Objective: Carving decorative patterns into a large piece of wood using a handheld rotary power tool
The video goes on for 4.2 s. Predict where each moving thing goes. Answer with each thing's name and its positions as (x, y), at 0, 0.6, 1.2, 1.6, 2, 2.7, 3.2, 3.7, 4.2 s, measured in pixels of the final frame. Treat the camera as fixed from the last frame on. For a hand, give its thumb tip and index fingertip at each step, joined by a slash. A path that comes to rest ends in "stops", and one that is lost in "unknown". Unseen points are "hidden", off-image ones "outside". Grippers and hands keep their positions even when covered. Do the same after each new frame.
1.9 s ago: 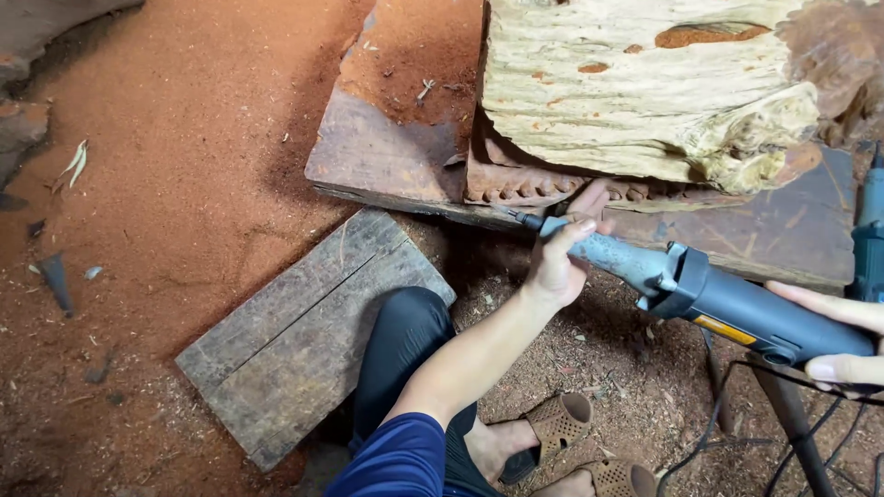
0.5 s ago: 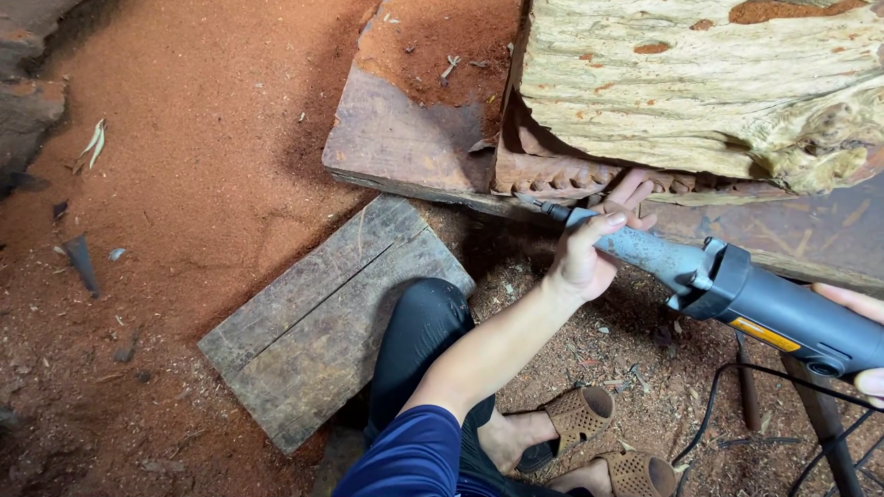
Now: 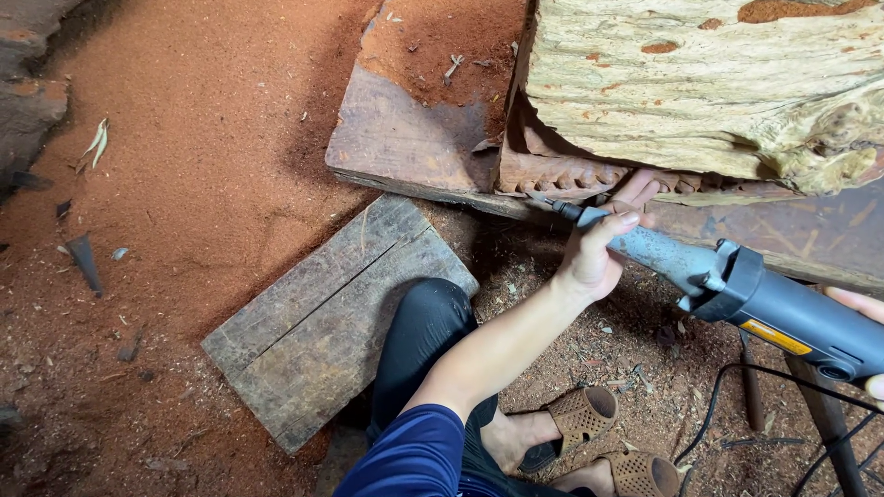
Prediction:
black and silver rotary carving tool with yellow label: (729, 283) (660, 346) (648, 346) (649, 348) (632, 382) (578, 350) (574, 352) (572, 354) (567, 364)
left hand: (636, 223)/(644, 234) (608, 264)/(623, 249) (598, 262)/(610, 267) (605, 264)/(620, 221) (619, 294)/(624, 271) (566, 268)/(563, 269) (568, 267)/(565, 269) (570, 270)/(568, 272) (569, 281)/(564, 283)

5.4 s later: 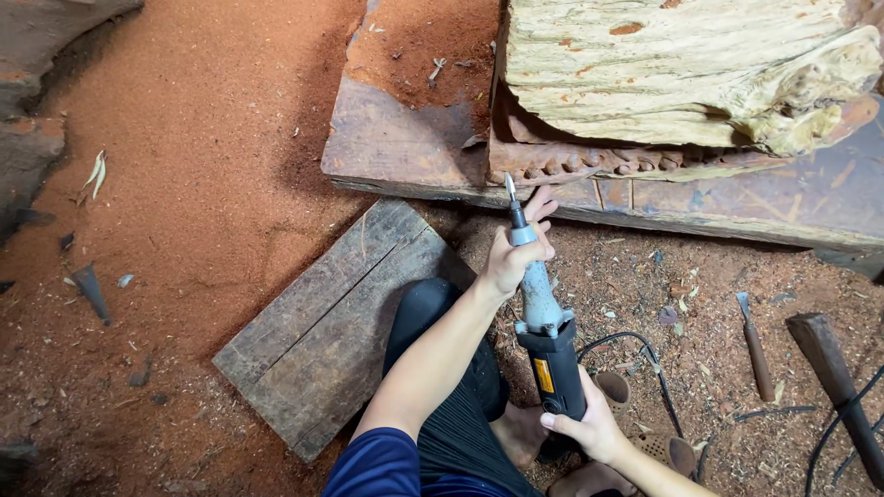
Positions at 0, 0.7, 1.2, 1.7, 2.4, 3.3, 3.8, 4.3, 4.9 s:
black and silver rotary carving tool with yellow label: (546, 331) (536, 359) (517, 326) (513, 328) (520, 323) (471, 358) (462, 344) stops
left hand: (550, 251)/(549, 253) (552, 279)/(565, 250) (521, 251)/(530, 198) (519, 250)/(529, 195) (528, 244)/(524, 241) (526, 288)/(523, 260) (501, 273)/(506, 224) (505, 266)/(503, 265) (504, 265)/(498, 267)
right hand: (544, 416)/(554, 363) (533, 449)/(543, 393) (517, 396)/(525, 367) (512, 399)/(522, 383) (522, 389)/(527, 356) (445, 422)/(429, 400) (437, 411)/(427, 405) (443, 409)/(428, 399) (443, 408)/(427, 394)

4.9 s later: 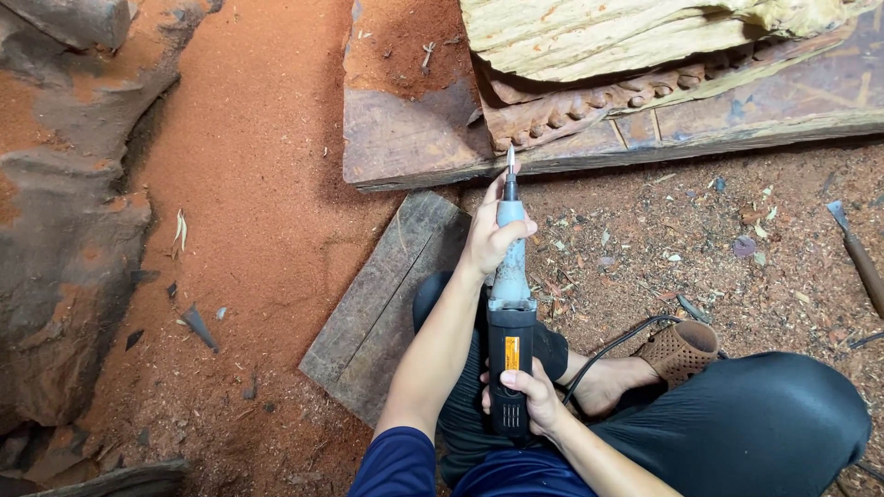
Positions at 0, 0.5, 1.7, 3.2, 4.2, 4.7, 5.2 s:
black and silver rotary carving tool with yellow label: (511, 306) (512, 308) (512, 307) (515, 305) (538, 326) (558, 322) (567, 312)
left hand: (532, 227)/(527, 230) (531, 229)/(527, 233) (526, 226)/(527, 229) (531, 224)/(530, 224) (534, 245)/(535, 249) (562, 244)/(564, 248) (565, 229)/(562, 164)
right hand: (503, 376)/(488, 365) (505, 378)/(490, 369) (505, 376)/(496, 366) (507, 373)/(497, 365) (550, 419)/(537, 381) (557, 418)/(568, 351) (573, 406)/(584, 352)

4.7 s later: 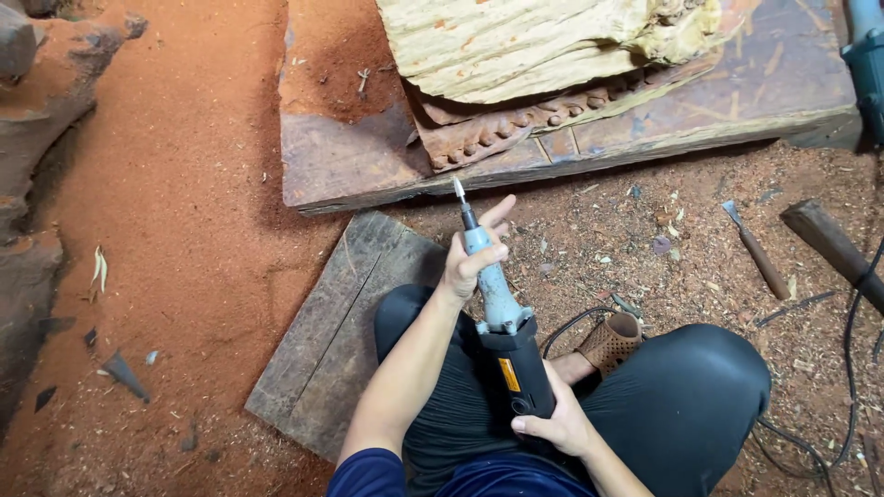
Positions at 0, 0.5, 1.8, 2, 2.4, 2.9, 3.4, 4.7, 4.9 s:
black and silver rotary carving tool with yellow label: (507, 329) (515, 318) (506, 305) (504, 305) (502, 305) (499, 307) (499, 308) (504, 308) (509, 306)
left hand: (503, 254)/(506, 257) (504, 239)/(498, 180) (497, 227)/(499, 180) (497, 228)/(500, 181) (495, 229)/(498, 228) (492, 234)/(495, 232) (485, 237)/(486, 239) (503, 221)/(498, 229) (505, 219)/(497, 229)
right hand: (514, 423)/(519, 356) (528, 409)/(534, 355) (518, 401)/(520, 356) (517, 403)/(520, 357) (513, 403)/(519, 361) (509, 407)/(515, 363) (517, 403)/(519, 350) stops

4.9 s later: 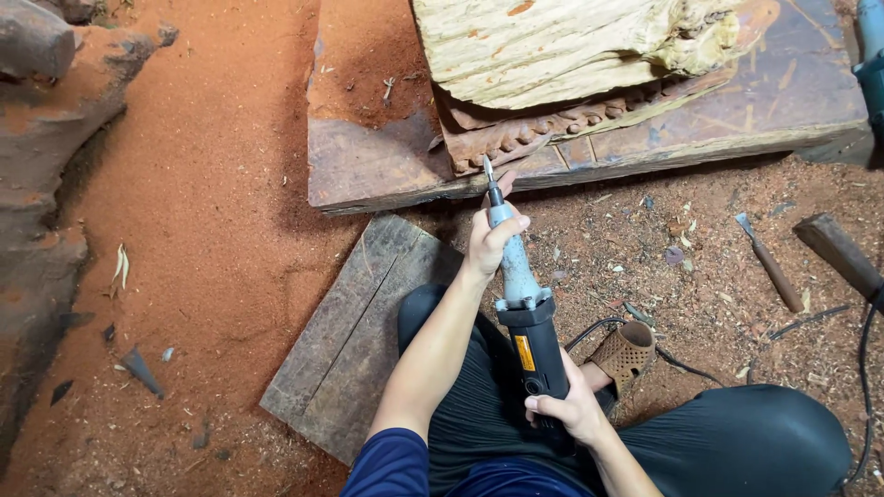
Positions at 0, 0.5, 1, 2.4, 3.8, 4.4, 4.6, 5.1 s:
black and silver rotary carving tool with yellow label: (526, 306) (528, 303) (527, 304) (530, 302) (526, 302) (533, 289) (538, 281) (545, 268)
left hand: (525, 221)/(517, 231) (526, 222)/(524, 224) (525, 224)/(526, 217) (538, 221)/(532, 230) (536, 226)/(536, 211) (528, 223)/(523, 222) (521, 216)/(513, 227) (529, 210)/(524, 215)
right hand: (526, 401)/(532, 346) (532, 400)/(537, 347) (529, 399)/(536, 340) (531, 392)/(534, 350) (526, 385)/(525, 346) (542, 359)/(545, 310) (555, 340)/(554, 300) (560, 324)/(556, 286)

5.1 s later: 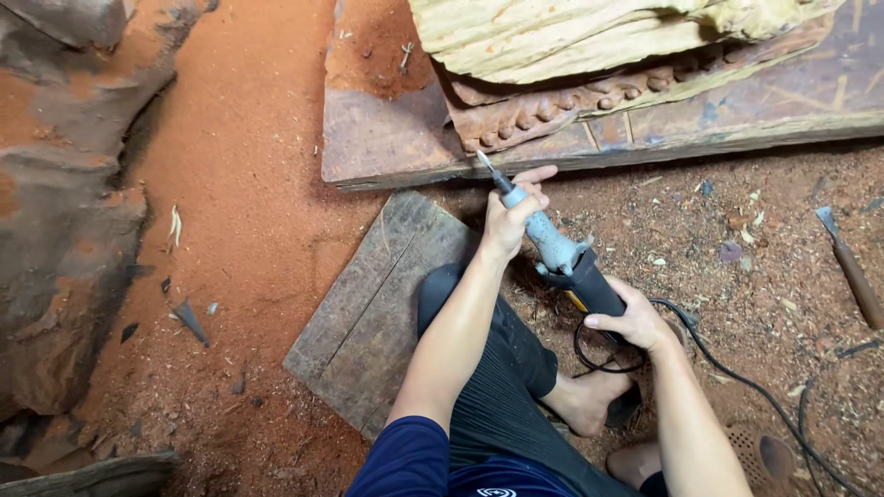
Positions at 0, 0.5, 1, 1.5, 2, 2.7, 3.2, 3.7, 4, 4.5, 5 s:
black and silver rotary carving tool with yellow label: (566, 262) (581, 261) (608, 271) (625, 246) (641, 256) (650, 238) (644, 240) (649, 256) (689, 289) (632, 264) (629, 260)
left hand: (549, 199)/(544, 205) (573, 197)/(571, 195) (602, 202)/(601, 202) (574, 182)/(572, 187) (605, 180)/(608, 168) (585, 179)/(595, 184) (585, 179)/(592, 184) (622, 174)/(627, 145) (643, 208)/(656, 203) (595, 191)/(600, 171) (589, 185)/(579, 199)
right hand: (581, 323)/(582, 280) (593, 324)/(592, 286) (616, 330)/(619, 284) (664, 309)/(669, 266) (672, 322)/(667, 281) (694, 301)/(707, 250) (682, 304)/(693, 250) (671, 325)/(684, 278) (730, 385)/(738, 300) (661, 329)/(667, 285) (658, 325)/(665, 285)

